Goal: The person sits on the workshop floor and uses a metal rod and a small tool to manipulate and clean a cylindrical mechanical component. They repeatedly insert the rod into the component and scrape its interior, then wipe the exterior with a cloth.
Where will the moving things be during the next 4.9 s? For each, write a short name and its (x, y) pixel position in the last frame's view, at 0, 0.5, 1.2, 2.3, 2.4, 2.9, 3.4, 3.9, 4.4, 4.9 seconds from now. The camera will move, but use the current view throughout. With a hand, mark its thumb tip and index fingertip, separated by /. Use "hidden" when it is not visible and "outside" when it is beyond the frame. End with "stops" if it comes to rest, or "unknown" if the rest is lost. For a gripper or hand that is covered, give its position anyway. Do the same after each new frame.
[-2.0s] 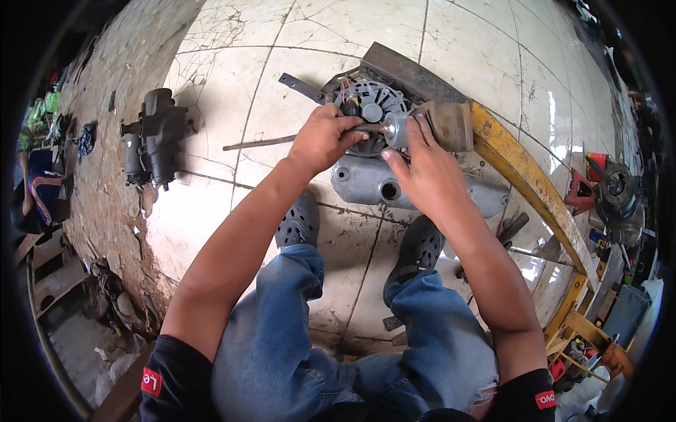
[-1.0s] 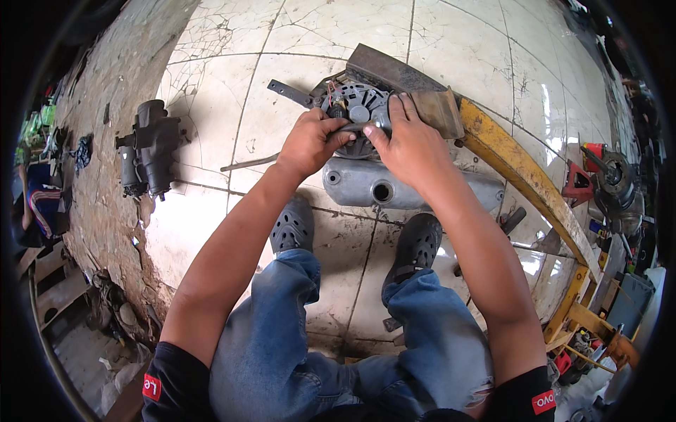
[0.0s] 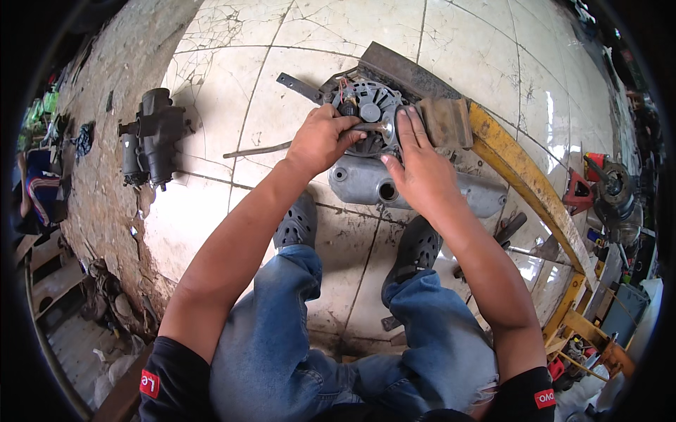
silver valve cover: (396, 190) (396, 190) (396, 190) (396, 190) (396, 190) (396, 190) (396, 190) (396, 190) (396, 190) (446, 194)
piece of sandpaper: (399, 114) (408, 110) hidden (395, 171) (402, 152) (406, 125) (398, 135) (458, 248) (444, 266) (444, 266)
right hand: (386, 158)/(406, 115) (400, 154)/(414, 109) (400, 159)/(404, 108) (413, 210)/(398, 173) (415, 196)/(403, 157) (401, 173)/(410, 129) (399, 182)/(396, 144) (456, 267)/(460, 247) (479, 229)/(483, 225) (483, 213)/(480, 202)

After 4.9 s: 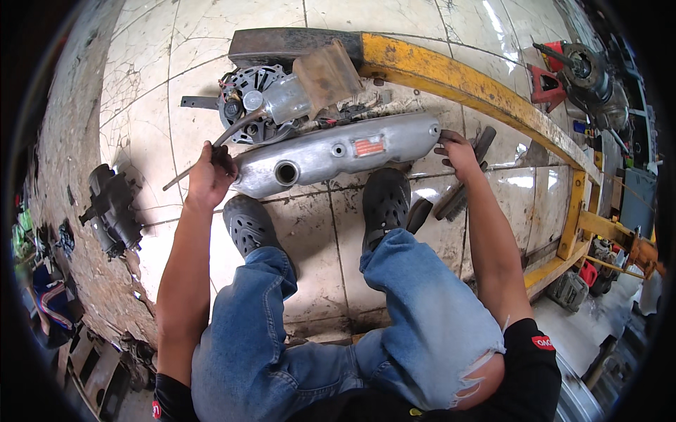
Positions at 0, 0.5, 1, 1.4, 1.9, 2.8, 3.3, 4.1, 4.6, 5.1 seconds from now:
gear shift lever with cylindrical housing and bracket: (275, 104) (275, 104) (275, 104) (275, 104) (275, 104) (283, 109) (295, 128) (391, 86) (334, 11) (314, 13)
silver valve cover: (336, 152) (325, 155) (322, 157) (325, 160) (330, 159) stops
small silver-handled brush: hidden hidden hidden hidden hidden (445, 175) (467, 149) (431, 185) (432, 105) (448, 51)
left hand: (206, 143)/(220, 147) (218, 160)/(221, 150) (254, 197)/(241, 153) (252, 199)/(240, 154) (252, 199)/(240, 154) (194, 145)/(212, 145) (182, 130)/(194, 127) outside unknown
right hand: (444, 143)/(438, 132) (437, 149)/(432, 130) (437, 142)/(435, 126) (437, 142)/(428, 126) (442, 144)/(433, 131) (469, 185)/(468, 180) (488, 155)/(482, 147) (418, 111)/(413, 126) (458, 55)/(435, 63) (460, 40)/(452, 45)

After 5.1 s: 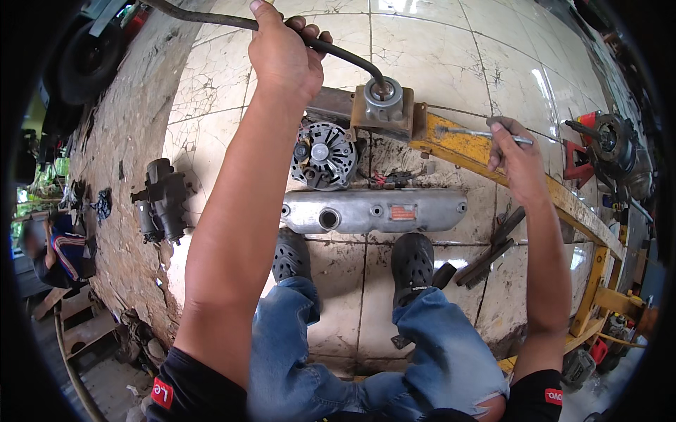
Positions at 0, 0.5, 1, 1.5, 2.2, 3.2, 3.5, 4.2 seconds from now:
small silver-handled brush: (484, 134) (451, 111) (477, 95) (474, 80) (463, 78) (451, 111) (468, 83) (466, 84)
left hand: (257, 9)/(283, 20) (262, 19)/(287, 31) (260, 31)/(286, 40) (260, 34)/(283, 41) stops
right hand: (494, 125)/(489, 129) (456, 99)/(450, 107) (476, 84)/(470, 90) (470, 70)/(462, 76) (456, 69)/(447, 73) (453, 91)/(444, 98) (468, 73)/(459, 79) (464, 78)/(457, 84)

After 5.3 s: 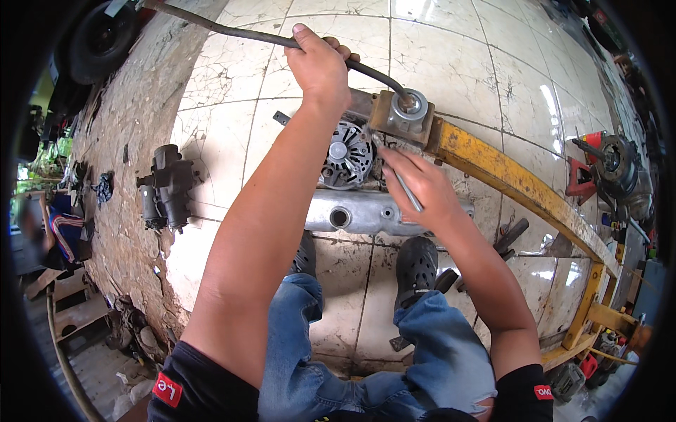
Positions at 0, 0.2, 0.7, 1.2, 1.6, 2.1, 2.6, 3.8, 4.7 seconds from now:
small silver-handled brush: (399, 175) (455, 189) (473, 186) (456, 176) (470, 154) (458, 130) (487, 108) (478, 117) (481, 152)
left hand: (297, 26)/(316, 38) (300, 21)/(320, 35) (300, 27)/(319, 40) (301, 25)/(318, 39) (299, 25)/(318, 40) (299, 26)/(317, 40) (301, 26)/(319, 40) (296, 26)/(314, 37) outside/(398, 5)
right hand: (396, 174)/(392, 157) (442, 177)/(442, 161) (462, 179)/(461, 167) (447, 169)/(441, 160) (479, 143)/(470, 139) (467, 121)/(454, 125) (484, 107)/(475, 107) (482, 107)/(473, 107) (477, 146)/(470, 149)

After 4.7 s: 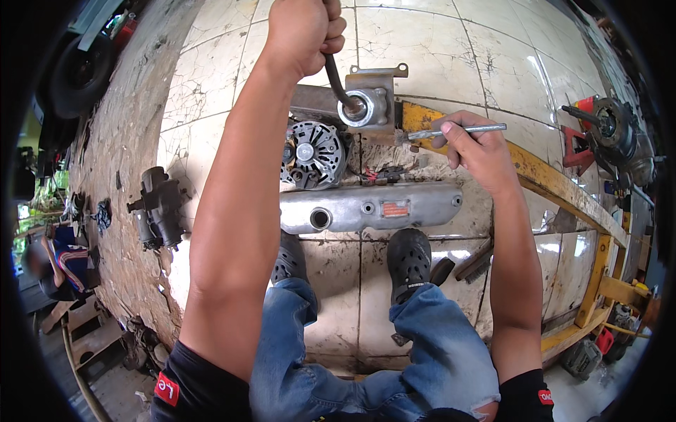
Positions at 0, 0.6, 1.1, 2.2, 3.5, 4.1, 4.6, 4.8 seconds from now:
gear shift lever with cylindrical housing and bracket: (356, 108) (362, 123) (347, 119) (347, 122) (355, 138) stops
small silver-handled brush: (451, 132) (433, 139) (421, 130) (421, 117) (411, 115) (440, 110) (415, 103) (448, 125)
left hand: outside outside/(376, 20) outside/(339, 11) outside/(341, 18) (362, 35)/(370, 67) stops
right hand: (445, 126)/(439, 131) (420, 140)/(418, 140) (410, 127)/(407, 130) (413, 117)/(411, 115) (398, 114)/(398, 111) (420, 113)/(416, 111) (400, 108)/(398, 107) (429, 117)/(425, 118)

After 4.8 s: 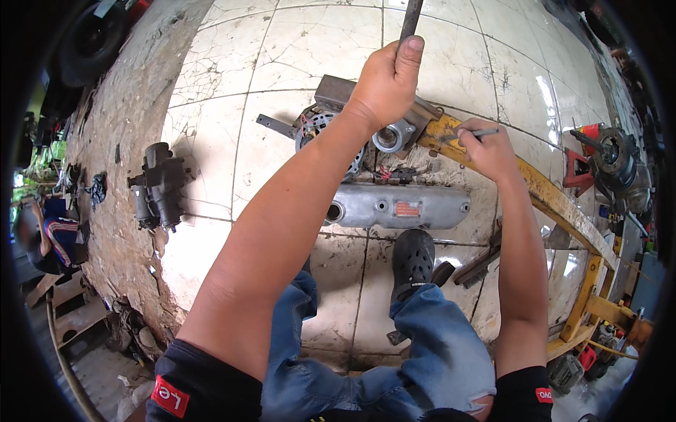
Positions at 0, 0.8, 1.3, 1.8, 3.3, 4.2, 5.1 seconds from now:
gear shift lever with cylindrical housing and bracket: (388, 136) (392, 128) (396, 130) (378, 113) (298, 124) (279, 154) (300, 162)
piece of sandpaper: (443, 273) (443, 273) (443, 273) (443, 273) (443, 273) (444, 277) (379, 191)
small silver-handled brush: (472, 134) (465, 184) (463, 200) (477, 202) (459, 242) hidden hidden
left hand: (416, 37)/(412, 72) outside/(403, 36) (392, 1)/(405, 39) (198, 17)/(245, 24) (163, 106)/(191, 97) (170, 153)/(191, 149) (166, 99)/(206, 116)
right hand: (455, 124)/(451, 125) (445, 177)/(441, 168) (453, 194)/(450, 184) (474, 201)/(471, 190) (467, 226)/(466, 236) (452, 265)/(459, 261) (421, 174)/(416, 165)

